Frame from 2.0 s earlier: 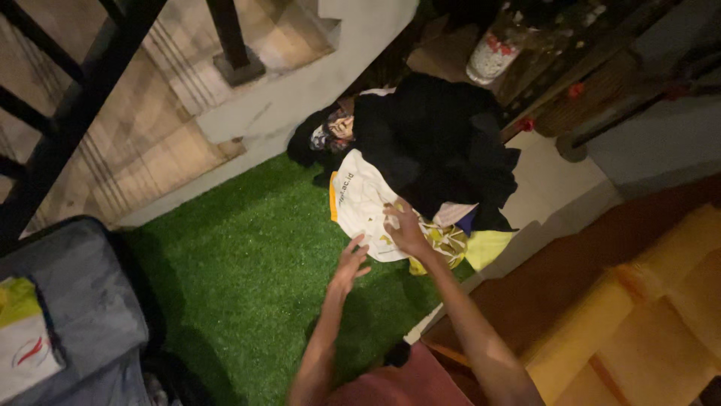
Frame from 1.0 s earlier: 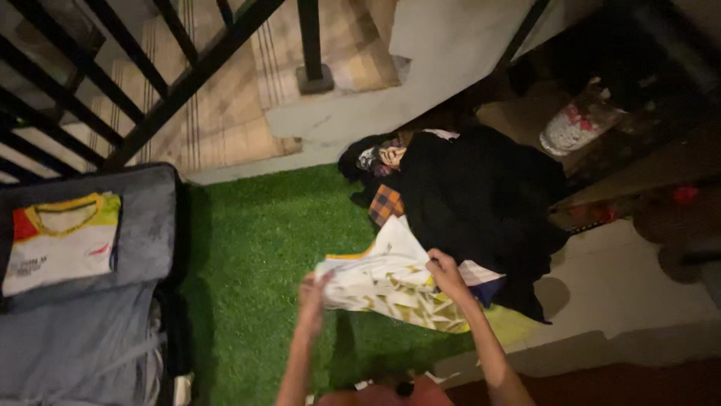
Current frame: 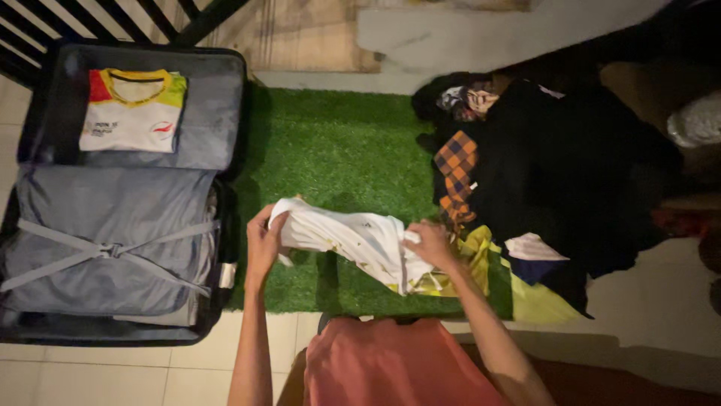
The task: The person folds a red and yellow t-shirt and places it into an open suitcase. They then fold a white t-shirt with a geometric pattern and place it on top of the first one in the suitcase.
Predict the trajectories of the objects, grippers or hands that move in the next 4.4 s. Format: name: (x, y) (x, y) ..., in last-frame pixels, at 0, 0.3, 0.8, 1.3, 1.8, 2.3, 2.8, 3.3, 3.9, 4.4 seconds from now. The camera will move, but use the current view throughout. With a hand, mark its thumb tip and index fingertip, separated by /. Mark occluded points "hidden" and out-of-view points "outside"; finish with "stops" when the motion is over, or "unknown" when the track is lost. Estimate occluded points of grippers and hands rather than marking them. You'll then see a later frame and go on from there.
white t-shirt with yellow geometric pattern: (377, 254) (356, 225) (343, 214) (284, 199) (335, 153) (369, 201) (374, 200) (366, 206) (364, 216) (363, 218)
left hand: (286, 215)/(291, 209) (239, 199)/(243, 190) (169, 165)/(177, 152) outside (254, 60)/(232, 23) (289, 241)/(276, 237) (291, 265)/(281, 266) (270, 296)/(266, 300) (263, 315)/(255, 313) (286, 233)/(270, 222)
right hand: (405, 242)/(409, 228) (462, 196)/(471, 191) (508, 195)/(506, 183) (557, 72)/(574, 74) (434, 66)/(457, 26) (423, 261)/(440, 245) (451, 270)/(455, 278) (461, 305)/(462, 304) (462, 323)/(463, 320) (448, 245)/(453, 237)

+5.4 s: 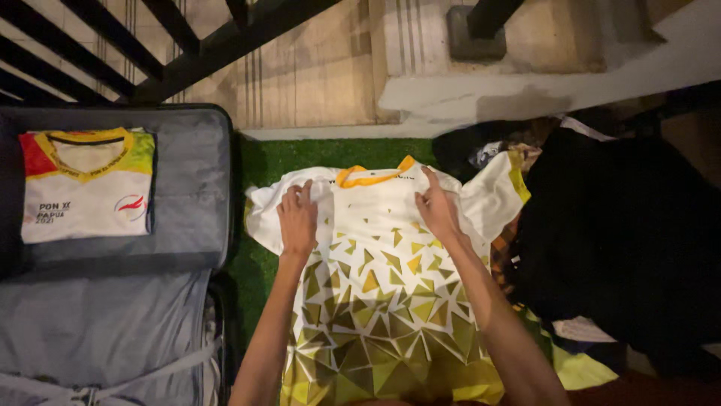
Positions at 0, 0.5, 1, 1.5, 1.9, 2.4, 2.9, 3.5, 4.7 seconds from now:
white t-shirt with yellow geometric pattern: (385, 288) (384, 278) (387, 278) (385, 276) (386, 274) (386, 274) (386, 274) (386, 274) (390, 258)
left hand: (315, 206)/(307, 183) (314, 161)/(310, 162) (323, 200)/(307, 178) (315, 196)/(305, 177) (349, 185)/(339, 159) (324, 252)/(303, 230) (323, 289)/(301, 267) (320, 362)/(297, 341) outside
right hand: (418, 196)/(425, 168) (423, 157)/(427, 159) (438, 188)/(442, 172) (436, 178)/(446, 157) (412, 177)/(419, 149) (429, 262)/(436, 239) (455, 307)/(459, 284) (480, 367)/(493, 342) (514, 395)/(506, 384)

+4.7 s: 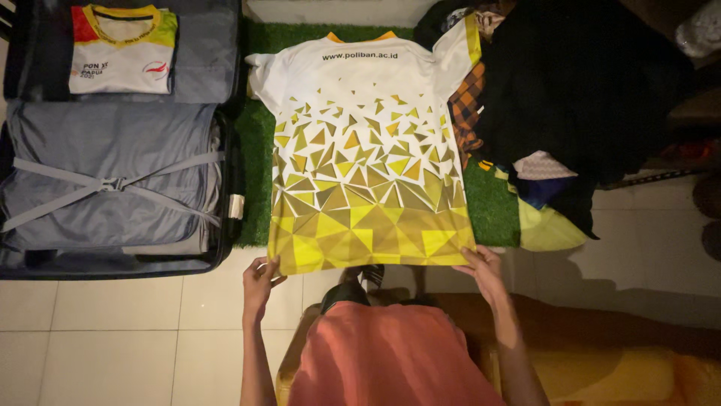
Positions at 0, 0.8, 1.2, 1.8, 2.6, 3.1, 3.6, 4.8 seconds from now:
white t-shirt with yellow geometric pattern: (367, 149) (367, 122) (362, 128) (361, 136) (356, 153) stops
left hand: (275, 257)/(277, 261) (272, 157)/(262, 151) (272, 167)/(270, 166) (257, 191)/(257, 192) (262, 205)/(255, 206) (271, 162)/(260, 156) (260, 157)/(253, 158) (258, 219)/(254, 217)
right hand: (464, 249)/(461, 247) (465, 153)/(481, 142) (453, 177)/(454, 175) (464, 187)/(463, 187) (463, 205)/(466, 201) (451, 171)/(456, 168) (453, 159)/(458, 158) (462, 210)/(471, 207)

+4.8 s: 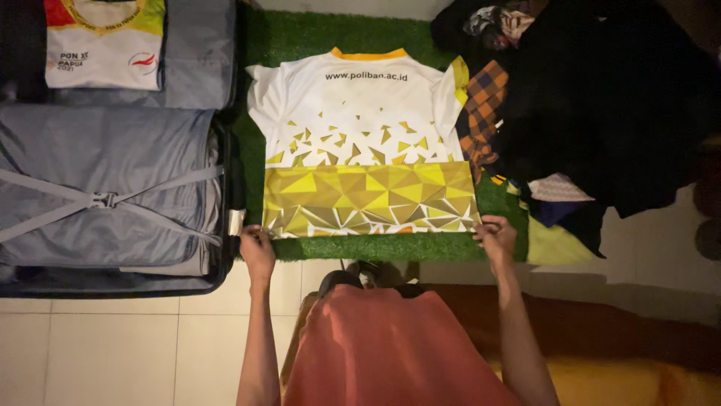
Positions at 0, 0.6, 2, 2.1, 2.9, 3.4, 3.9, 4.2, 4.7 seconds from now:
white t-shirt with yellow geometric pattern: (367, 162) (376, 171) (362, 167) (363, 170) (350, 147) (350, 147) (361, 157) (354, 156) (362, 159)
left hand: (262, 232)/(258, 230) (322, 213)/(302, 192) (253, 101)/(254, 104) (256, 105)/(260, 108) (313, 85)/(301, 61) (307, 79)/(288, 53) (261, 108)/(247, 112) (265, 104)/(257, 97) (266, 164)/(250, 147)
right hand: (476, 225)/(484, 221) (447, 209)/(454, 187) (344, 166)/(340, 162) (336, 157)/(331, 154) (401, 86)/(406, 62) (398, 84)/(407, 58) (318, 111)/(311, 101) (301, 88)/(301, 92) (311, 111)/(317, 110)

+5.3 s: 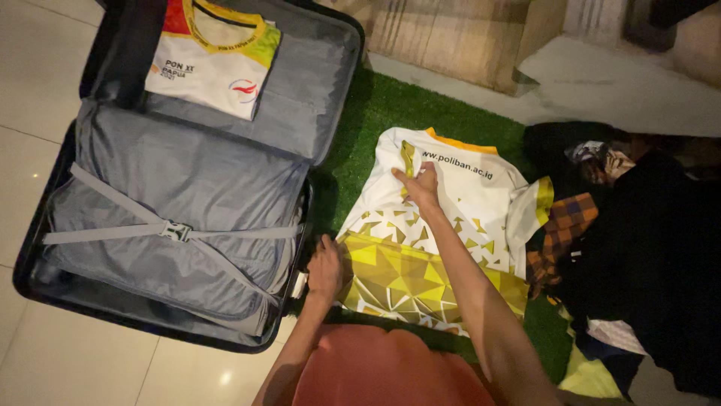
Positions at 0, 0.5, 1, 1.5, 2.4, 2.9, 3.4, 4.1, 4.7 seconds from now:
white t-shirt with yellow geometric pattern: (437, 244) (450, 242) (452, 249) (455, 253) (459, 258) (455, 252) stops
left hand: (335, 247)/(328, 242) (377, 261)/(373, 241) (427, 280)/(427, 268) (399, 307)/(396, 292) (380, 307)/(366, 301) (393, 255)/(404, 235) (396, 253)/(401, 237) (393, 249)/(398, 233) (416, 160)/(403, 149)
right hand: (395, 173)/(415, 170) (447, 163)/(447, 163) (473, 201)/(480, 193) (479, 232)/(487, 220) (447, 311)/(448, 302) (462, 227)/(466, 222) (480, 231)/(488, 225) (486, 220)/(489, 215) (491, 198)/(495, 203)

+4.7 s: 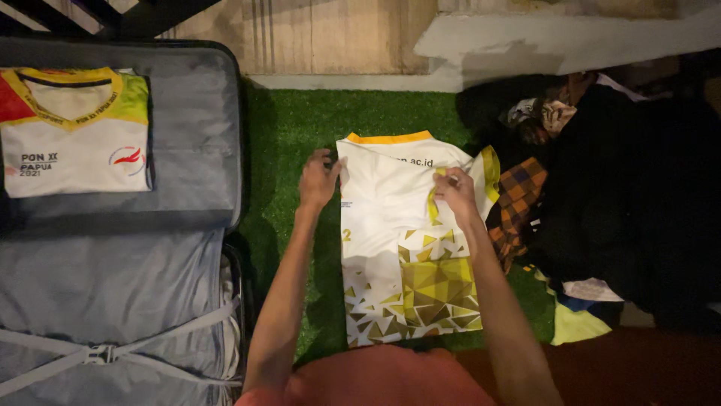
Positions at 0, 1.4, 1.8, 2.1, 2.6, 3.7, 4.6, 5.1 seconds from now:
left hand: (343, 162)/(327, 152) (368, 219)/(348, 187) (382, 190)/(371, 170) (415, 231)/(419, 222) (414, 230)/(413, 222) (361, 218)/(357, 219) (364, 234)/(359, 223) (400, 257)/(397, 225)
right hand: (435, 176)/(441, 178) (385, 223)/(395, 192) (443, 192)/(453, 178) (436, 178)/(442, 172) (432, 163)/(444, 150) (378, 163)/(377, 158) (359, 192)/(351, 159) (387, 187)/(384, 164)

